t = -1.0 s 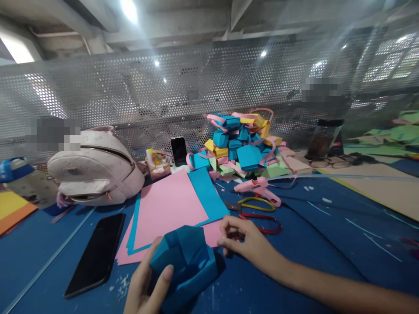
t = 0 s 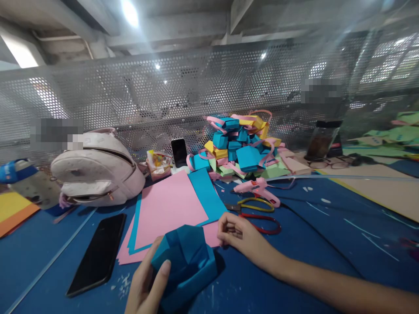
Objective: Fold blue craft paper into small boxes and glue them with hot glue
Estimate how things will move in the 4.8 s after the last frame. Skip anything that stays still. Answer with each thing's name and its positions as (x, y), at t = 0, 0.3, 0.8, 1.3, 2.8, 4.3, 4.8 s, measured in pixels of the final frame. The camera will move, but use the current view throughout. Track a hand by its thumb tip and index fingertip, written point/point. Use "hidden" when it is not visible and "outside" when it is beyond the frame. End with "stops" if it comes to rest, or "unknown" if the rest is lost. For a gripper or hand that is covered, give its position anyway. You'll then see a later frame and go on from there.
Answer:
blue folded paper box: (185, 264) (185, 264) (185, 263) (184, 263) (186, 267) hidden outside
right hand: (217, 234)/(223, 234) (217, 235)/(221, 234) (220, 233)/(221, 233) (217, 229)/(216, 232) (216, 233)/(224, 239) (100, 310)/outside (79, 300)/(76, 311)

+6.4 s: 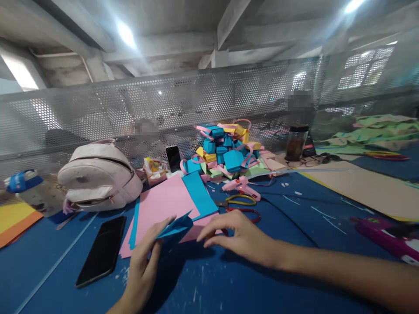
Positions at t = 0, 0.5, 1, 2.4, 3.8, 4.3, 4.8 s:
pink hot glue gun: (240, 186) (240, 186) (240, 186) (213, 223) (207, 224) (209, 223) (212, 222)
left hand: (163, 237)/(172, 220) (137, 260)/(153, 259) (164, 247)/(176, 231) (161, 243)/(174, 225) stops
right hand: (205, 243)/(197, 244) outside (255, 190)/(258, 201) (207, 241)/(219, 259) (201, 241)/(218, 261) (204, 239)/(222, 261) (207, 241)/(226, 260)

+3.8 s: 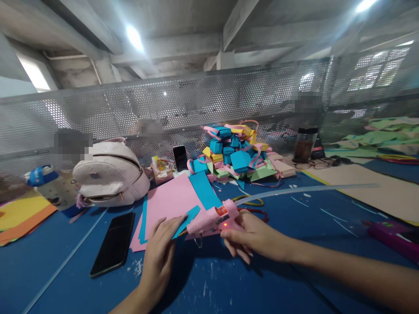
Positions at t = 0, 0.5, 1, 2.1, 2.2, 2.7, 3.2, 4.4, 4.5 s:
pink hot glue gun: (217, 221) (219, 220) (223, 219) (234, 214) (235, 214) (238, 214) stops
right hand: (216, 234)/(232, 253) (218, 232)/(235, 253) (222, 234)/(240, 253) (234, 229)/(254, 248) (235, 228)/(255, 247) (239, 225)/(258, 245) (241, 222)/(256, 240) (240, 226)/(258, 248) (241, 224)/(252, 242)

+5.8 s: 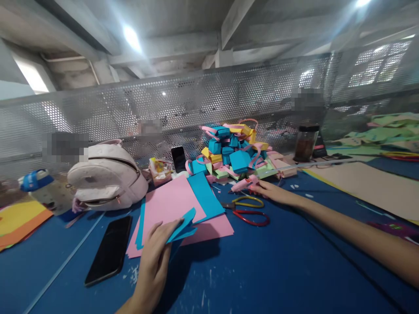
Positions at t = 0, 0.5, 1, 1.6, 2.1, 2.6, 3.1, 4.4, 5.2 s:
blue folded paper box: (182, 230) (181, 232) (184, 247) (196, 282) (202, 290) (202, 294) (202, 292) (188, 283) (190, 293)
pink hot glue gun: (247, 184) (249, 185) (257, 193) stops
left hand: (169, 241)/(180, 224) (169, 242)/(179, 224) (173, 251)/(183, 232) (183, 269)/(189, 254) (186, 278)/(194, 258) (189, 287)/(198, 258) (190, 284)/(199, 258) (181, 271)/(184, 276) (182, 285)/(186, 297)
right hand: (249, 187)/(248, 189) (259, 195)/(255, 187) (244, 255)/(229, 213) (193, 268)/(196, 249) (194, 266)/(197, 254) (195, 267)/(197, 256) (197, 262)/(198, 254) (202, 264)/(203, 270) (196, 285)/(199, 285)

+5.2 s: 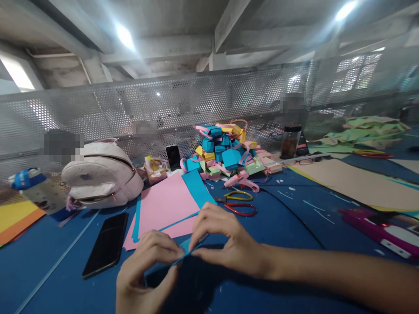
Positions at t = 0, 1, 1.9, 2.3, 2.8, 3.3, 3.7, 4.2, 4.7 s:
left hand: (178, 259)/(181, 264) (175, 250)/(175, 257) (175, 255)/(176, 263) (177, 259)/(178, 265) (179, 259)/(180, 266) (178, 259)/(180, 266) (177, 259)/(179, 266) (177, 258)/(177, 266) (174, 257)/(175, 264)
right hand: (189, 254)/(192, 253) (193, 239)/(194, 239) (194, 247)/(193, 244) (193, 251)/(193, 248) (192, 255)/(191, 250) (191, 253)/(191, 250) (191, 253)/(192, 251) (191, 252)/(193, 249) (193, 248)/(195, 245)

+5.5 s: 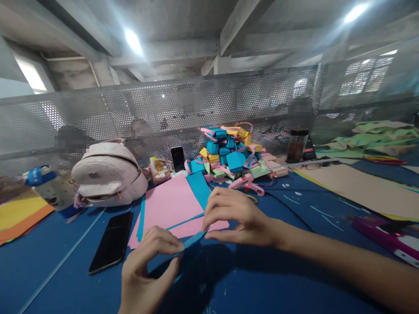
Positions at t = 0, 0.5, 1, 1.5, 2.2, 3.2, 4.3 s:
blue folded paper box: (191, 255) (190, 258) (190, 261) (190, 262) (190, 256) (190, 256) (202, 235)
left hand: (179, 250)/(180, 258) (182, 254)/(185, 261) (186, 255)/(187, 263) (186, 256)/(189, 263) (180, 250)/(181, 256) (179, 252)/(180, 256) (191, 237)/(189, 223)
right hand: (204, 236)/(204, 230) (200, 249)/(201, 245) (198, 253)/(199, 250) (198, 254)/(200, 252) (200, 238)/(201, 236) (200, 240)/(202, 240) (206, 212)/(210, 212)

